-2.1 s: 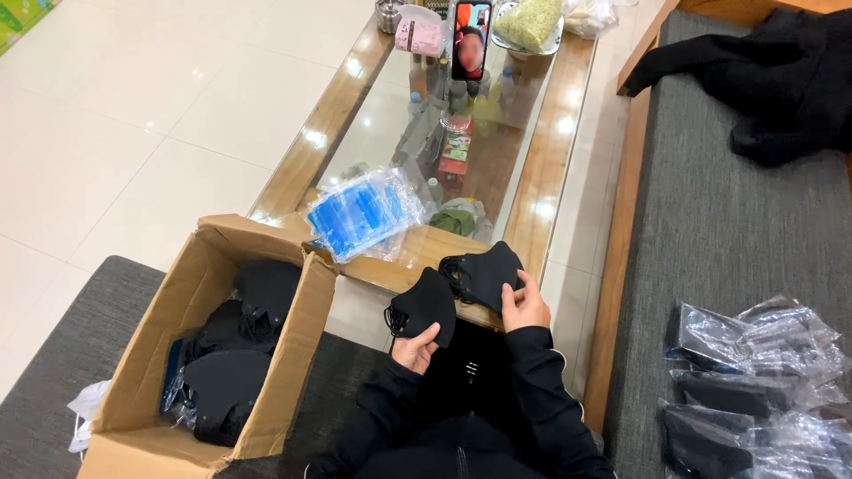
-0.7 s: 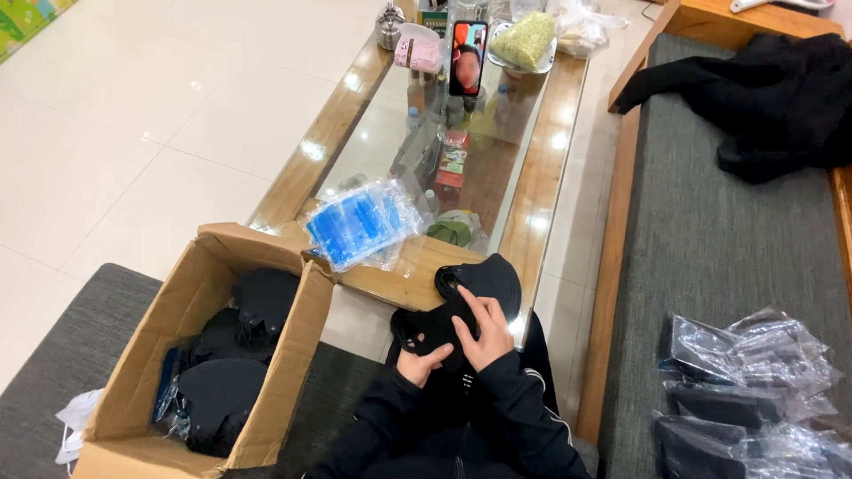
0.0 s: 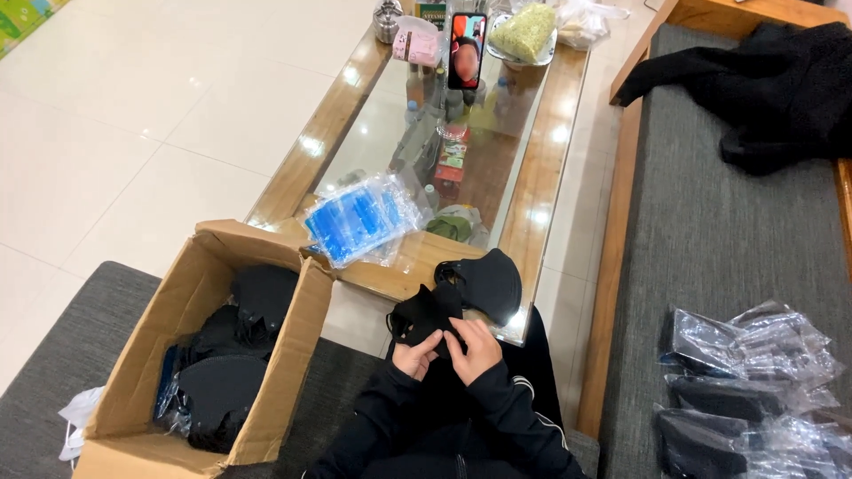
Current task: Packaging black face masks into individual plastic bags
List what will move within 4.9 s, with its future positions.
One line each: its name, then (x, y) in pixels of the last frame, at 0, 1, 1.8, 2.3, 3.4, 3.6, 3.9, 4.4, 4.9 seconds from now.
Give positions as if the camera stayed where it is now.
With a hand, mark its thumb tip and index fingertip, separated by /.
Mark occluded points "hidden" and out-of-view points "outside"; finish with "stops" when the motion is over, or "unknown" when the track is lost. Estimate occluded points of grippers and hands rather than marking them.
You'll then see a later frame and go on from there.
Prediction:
handful of black face masks: (418, 319) (421, 315) (419, 317) (425, 323) (427, 336) (428, 334) (418, 325) stops
black face mask: (443, 305) (482, 278) (482, 279) (482, 280) hidden hidden hidden hidden hidden
black face mask: hidden hidden hidden hidden hidden hidden (440, 309) (440, 310) (483, 278)
left hand: (444, 330)/(432, 313) (436, 330)/(424, 312) (438, 333)/(425, 313) (444, 335)/(431, 315) (458, 339)/(448, 326) (453, 340)/(443, 328) (447, 333)/(436, 321) (451, 340)/(436, 322) (438, 335)/(424, 321)
right hand: (445, 331)/(447, 320) (500, 293)/(509, 283) (505, 294)/(518, 279) (501, 296)/(508, 278) (455, 318)/(454, 313) (454, 323)/(458, 315) (448, 339)/(451, 327) (462, 327)/(454, 323) (499, 292)/(511, 282)

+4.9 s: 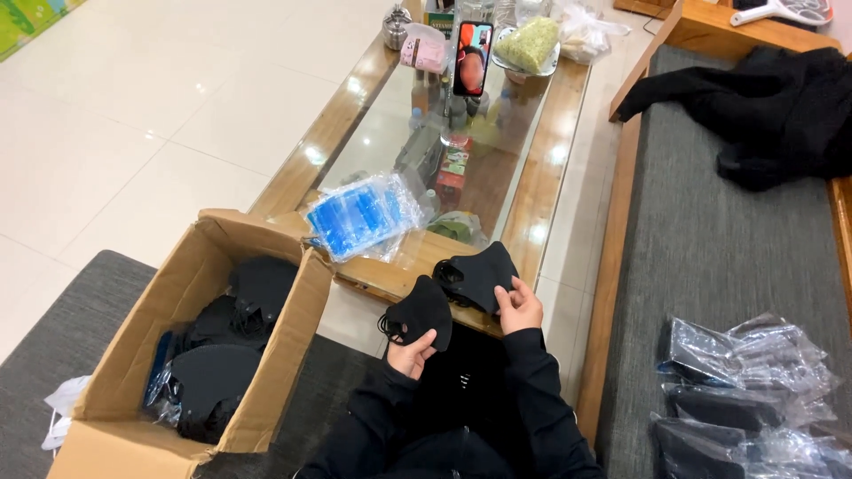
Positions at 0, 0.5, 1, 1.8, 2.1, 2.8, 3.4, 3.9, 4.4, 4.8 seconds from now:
black face mask: hidden hidden hidden hidden hidden hidden (443, 302) (441, 303) (466, 277) (484, 279)
left hand: (436, 327)/(423, 314) (434, 331)/(421, 315) (442, 331)/(429, 318) (452, 335)/(437, 319) (451, 328)/(439, 326) (457, 330)/(440, 334) (452, 331)/(436, 323) (451, 330)/(422, 319) (430, 325)/(432, 321) (438, 325)/(428, 322)
right hand: (497, 289)/(509, 281) (504, 289)/(516, 278) (502, 291)/(514, 274) (455, 321)/(462, 298) (459, 324)/(464, 298) (453, 321)/(458, 315) (454, 324)/(456, 318) (457, 324)/(452, 320) (485, 298)/(490, 296) (502, 295)/(511, 287)

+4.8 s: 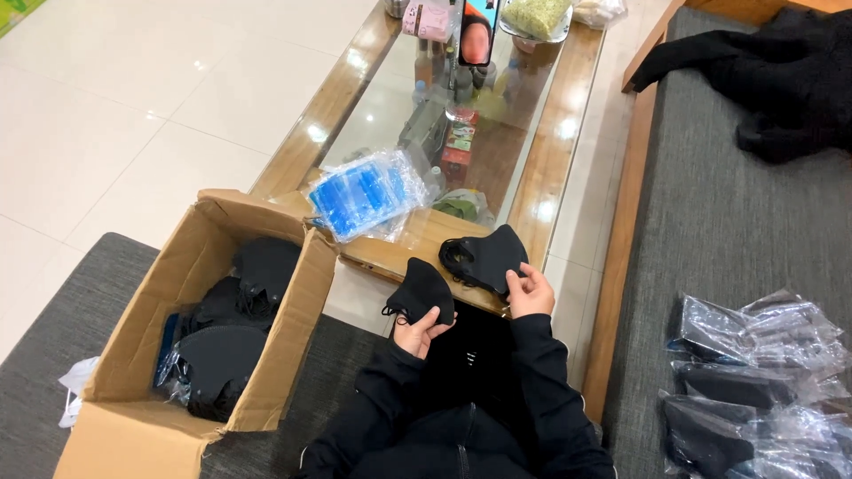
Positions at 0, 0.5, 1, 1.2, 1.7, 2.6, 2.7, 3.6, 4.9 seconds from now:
black face mask: hidden hidden hidden hidden (438, 285) (453, 272) (473, 257) (492, 258) hidden
left hand: (442, 306)/(433, 302) (451, 311)/(439, 308) (457, 311)/(443, 308) (460, 311)/(448, 301) (451, 311)/(438, 300) (450, 311)/(439, 304) (446, 310)/(436, 302) (445, 308)/(434, 299) (455, 316)/(445, 301)
right hand: (508, 274)/(517, 267) (510, 276)/(518, 260) (499, 276)/(501, 266) (467, 293)/(467, 283) (453, 311)/(451, 301) (472, 287)/(481, 279) (492, 277)/(499, 271) (511, 278)/(523, 261) (450, 309)/(453, 300)

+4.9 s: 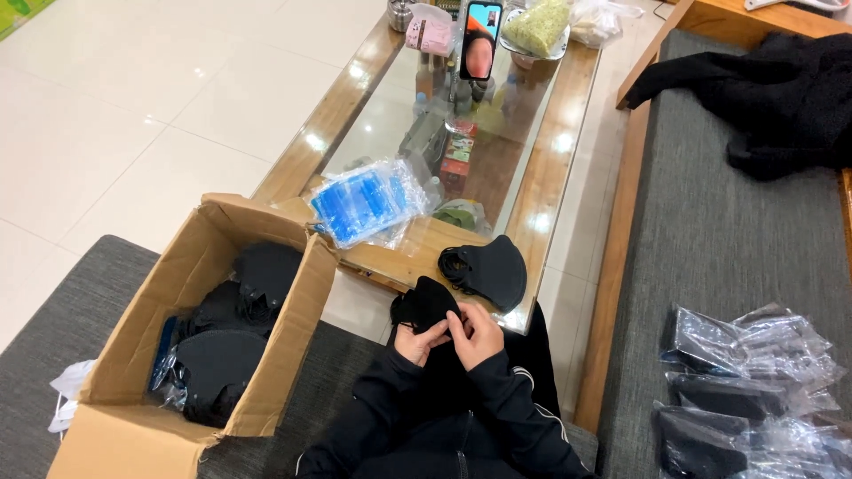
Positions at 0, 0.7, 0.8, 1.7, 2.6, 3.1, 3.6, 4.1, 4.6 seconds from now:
stack of black face masks: (489, 270) (489, 270) (489, 270) (504, 273) (478, 271) (470, 277) (472, 279) (486, 271) (468, 299)
black face mask: (429, 305) (465, 268) (486, 263) hidden hidden hidden hidden hidden hidden
left hand: (452, 320)/(442, 306) (414, 301)/(438, 299) (415, 301)/(437, 298) (466, 289)/(467, 270) (480, 288)/(485, 250) (472, 286)/(485, 258) (472, 290)/(483, 259) (485, 284)/(452, 241) (464, 279)/(459, 261)
right hand: (447, 313)/(450, 304) (485, 282)/(492, 276) (501, 275)/(507, 269) (489, 281)/(508, 273) (481, 289)/(497, 264) (493, 287)/(502, 267) (487, 292)/(497, 269) (485, 288)/(496, 275) (477, 293)/(486, 282)

